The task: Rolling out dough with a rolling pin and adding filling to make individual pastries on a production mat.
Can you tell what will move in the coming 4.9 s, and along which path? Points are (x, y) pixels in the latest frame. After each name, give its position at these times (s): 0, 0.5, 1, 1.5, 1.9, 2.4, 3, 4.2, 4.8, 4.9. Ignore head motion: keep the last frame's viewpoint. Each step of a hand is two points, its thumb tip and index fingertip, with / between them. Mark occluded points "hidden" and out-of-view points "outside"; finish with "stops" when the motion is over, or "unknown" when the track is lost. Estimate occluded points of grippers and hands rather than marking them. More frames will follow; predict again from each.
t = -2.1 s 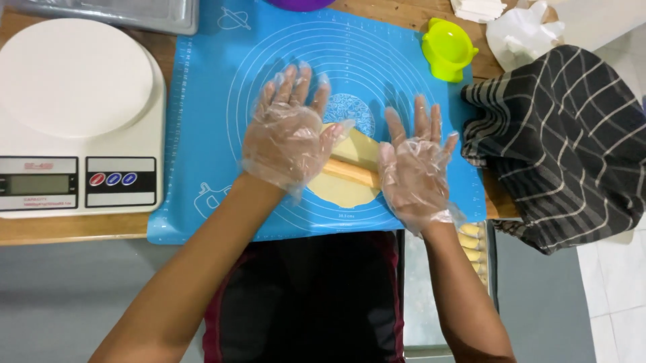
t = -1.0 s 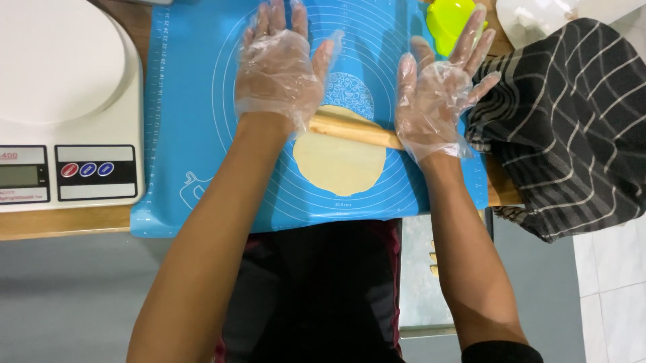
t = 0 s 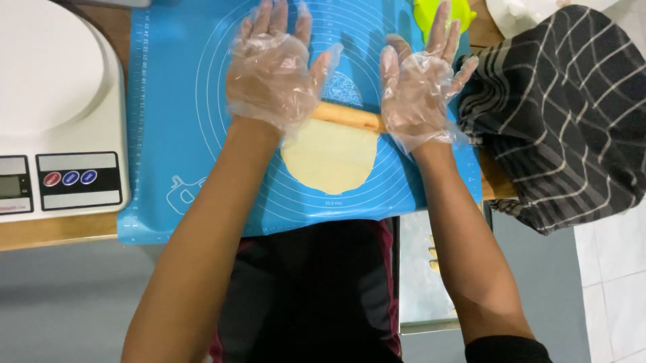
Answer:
wooden rolling pin: (338, 115) (340, 105) (338, 110) (337, 114) (338, 118) (338, 122) (334, 127) (334, 152) (334, 164) (333, 166)
left hand: (329, 53)/(302, 4) (329, 27)/outside (320, 44)/(295, 4) (317, 55)/(291, 16) (311, 64)/(288, 23) (306, 72)/(284, 32) (299, 85)/(281, 44) (300, 132)/(282, 83) (295, 161)/(282, 118) (297, 167)/(284, 124)
right hand: (386, 45)/(388, 39) (395, 37)/(390, 26) (395, 45)/(397, 40) (387, 57)/(388, 49) (382, 71)/(388, 45) (376, 83)/(385, 51) (368, 98)/(378, 60) (375, 147)/(407, 113) (374, 190)/(406, 138) (374, 198)/(403, 145)

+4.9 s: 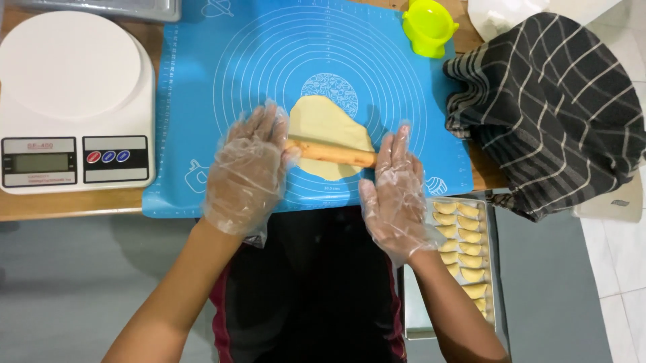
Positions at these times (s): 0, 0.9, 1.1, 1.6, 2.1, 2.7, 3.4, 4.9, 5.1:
wooden rolling pin: (327, 152) (326, 169) (328, 173) (329, 179) (325, 182) (333, 185) (330, 181) stops
left hand: (294, 153)/(283, 117) (289, 183)/(283, 149) (287, 189)/(285, 154) (283, 201)/(284, 168) (290, 195)/(278, 171) (336, 118)/(330, 119) (343, 125)/(345, 122) (348, 121)/(311, 124) (314, 157)/(291, 127)
right hand: (363, 179)/(389, 134) (355, 216)/(378, 165) (353, 218)/(378, 169) (345, 225)/(379, 181) (355, 217)/(372, 177) (355, 207)/(370, 169) (356, 204)/(368, 168) (362, 185)/(366, 160) (365, 186)/(369, 161)

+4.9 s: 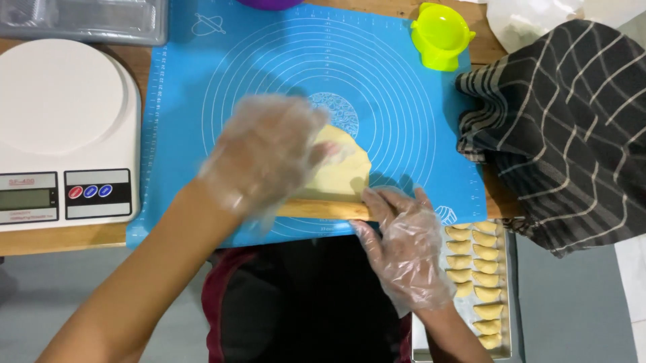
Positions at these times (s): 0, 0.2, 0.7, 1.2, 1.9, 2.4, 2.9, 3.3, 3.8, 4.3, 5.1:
wooden rolling pin: (323, 209) (322, 208) (312, 218) (324, 188) (334, 162) (334, 145) (332, 132) (332, 129) (333, 136) (330, 146) (335, 125)
left hand: (342, 151)/(300, 154) (301, 193)/(280, 156) (272, 199)/(241, 225) (296, 170)/(286, 125) (320, 100)/(284, 49) (314, 54)/(272, 10) (315, 31)/(278, 20) (331, 51)/(303, 33) (317, 90)/(290, 50) (301, 105)/(283, 63) (305, 62)/(282, 34)
right hand: (356, 220)/(363, 190) (360, 220)/(366, 191) (358, 222)/(364, 214) (368, 205)/(374, 165) (389, 101)/(391, 68) (392, 75)/(397, 49) (386, 58)/(403, 33) (378, 54)/(399, 12) (377, 73)/(385, 56) (366, 92)/(376, 80) (376, 55)/(379, 51)

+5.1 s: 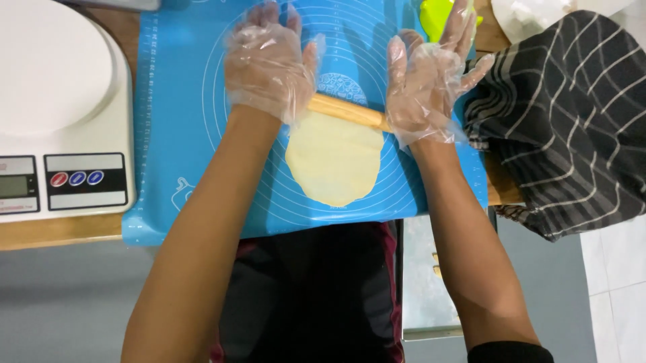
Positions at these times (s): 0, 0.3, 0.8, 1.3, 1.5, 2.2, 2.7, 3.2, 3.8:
wooden rolling pin: (343, 110) (343, 115) (344, 102) (346, 98) (345, 97) (350, 97) (351, 94) (350, 87) (348, 85)
left hand: (315, 40)/(288, 9) (310, 59)/(289, 19) (312, 28)/(282, 25) (312, 20)/(279, 22) (312, 18)/(281, 33) outside/(268, 22) (322, 43)/(308, 1) (323, 27)/(300, 18) (318, 31)/outside
right hand: (392, 38)/(392, 33) (385, 58)/(385, 55) (407, 35)/(400, 22) (403, 24)/(402, 13) (404, 19)/(410, 5) (438, 17)/outside (385, 55)/(390, 33) (388, 36)/outside (387, 39)/(407, 4)

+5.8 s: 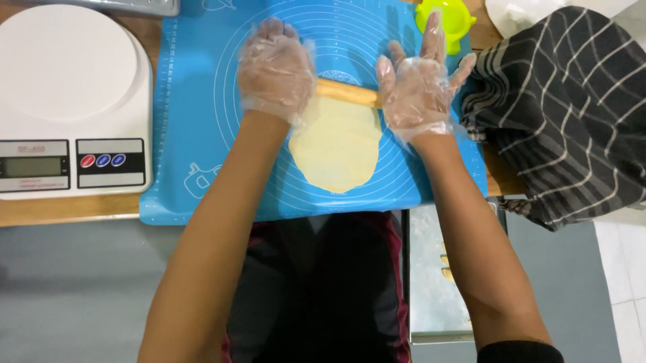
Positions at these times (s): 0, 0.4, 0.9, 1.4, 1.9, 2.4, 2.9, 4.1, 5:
wooden rolling pin: (343, 92) (344, 78) (341, 86) (340, 108) (341, 97) (344, 68) (345, 102) (340, 129) (333, 176)
left hand: (303, 42)/(299, 47) (298, 33)/(288, 40) (311, 39)/(290, 35) (308, 89)/(284, 49) (317, 70)/(286, 42) (323, 23)/(298, 44) (324, 37)/(313, 43) (306, 89)/(275, 56) (302, 189)/(280, 148)
right hand: (382, 58)/(384, 29) (386, 24)/(389, 20) (377, 53)/(376, 51) (375, 103)/(388, 58) (383, 82)/(377, 47) (383, 33)/(385, 19) (388, 37)/(386, 25) (380, 112)/(373, 104) (372, 202)/(388, 158)

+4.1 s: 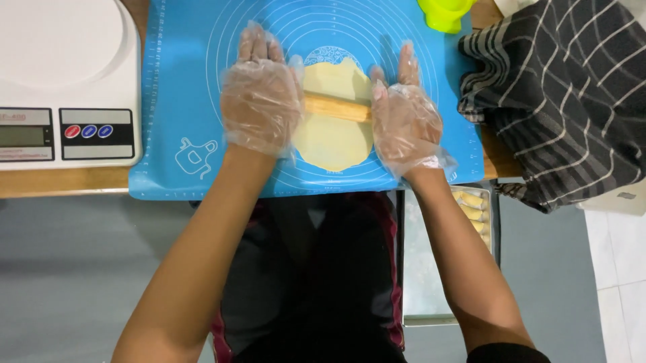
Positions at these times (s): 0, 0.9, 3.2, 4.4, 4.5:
wooden rolling pin: (336, 108) (329, 155) (324, 82) (324, 69) (325, 68)
left hand: (303, 66)/(270, 30) (297, 167)/(274, 125) outside/(262, 15) (290, 1)/outside (271, 10)/outside
right hand: (377, 89)/(371, 82) (368, 182)/(385, 137) outside/(364, 19) outside outside

